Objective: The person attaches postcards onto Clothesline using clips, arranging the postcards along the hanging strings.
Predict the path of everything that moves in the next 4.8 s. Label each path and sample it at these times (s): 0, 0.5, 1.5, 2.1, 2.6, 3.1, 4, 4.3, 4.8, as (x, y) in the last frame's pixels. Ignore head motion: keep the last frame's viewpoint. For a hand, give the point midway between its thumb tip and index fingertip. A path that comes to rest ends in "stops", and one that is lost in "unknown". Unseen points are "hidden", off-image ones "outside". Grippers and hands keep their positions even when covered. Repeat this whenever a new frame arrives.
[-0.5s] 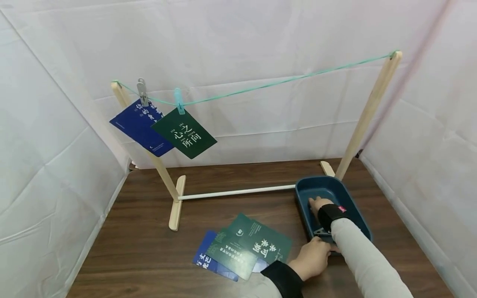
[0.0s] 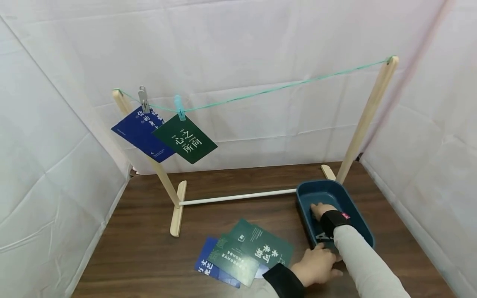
green postcard with two lines of small text: (234, 260) (234, 260) (234, 264) (218, 231) (217, 204) (212, 202) (211, 173) (210, 152) (208, 144)
gray clothespin: hidden (309, 203) (266, 230) (264, 230) (263, 231) (258, 223) (246, 170) (230, 123) (208, 90)
left hand: (339, 262) (306, 267) (231, 245) (212, 221) (201, 204) (204, 183) (207, 168) (204, 150) (207, 147)
right hand: (313, 209) (308, 204) (262, 228) (263, 229) (263, 231) (257, 222) (246, 163) (231, 118) (214, 86)

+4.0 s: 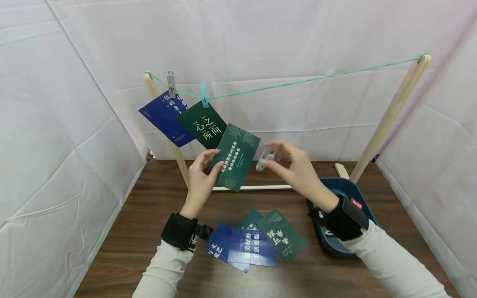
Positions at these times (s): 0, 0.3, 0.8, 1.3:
green postcard with two lines of small text: (235, 157) (234, 138) (234, 130) hidden
gray clothespin: (265, 159) (255, 111) (238, 77) hidden
left hand: (225, 155) (224, 138) (226, 135) unknown
right hand: (265, 153) (254, 107) (239, 75) unknown

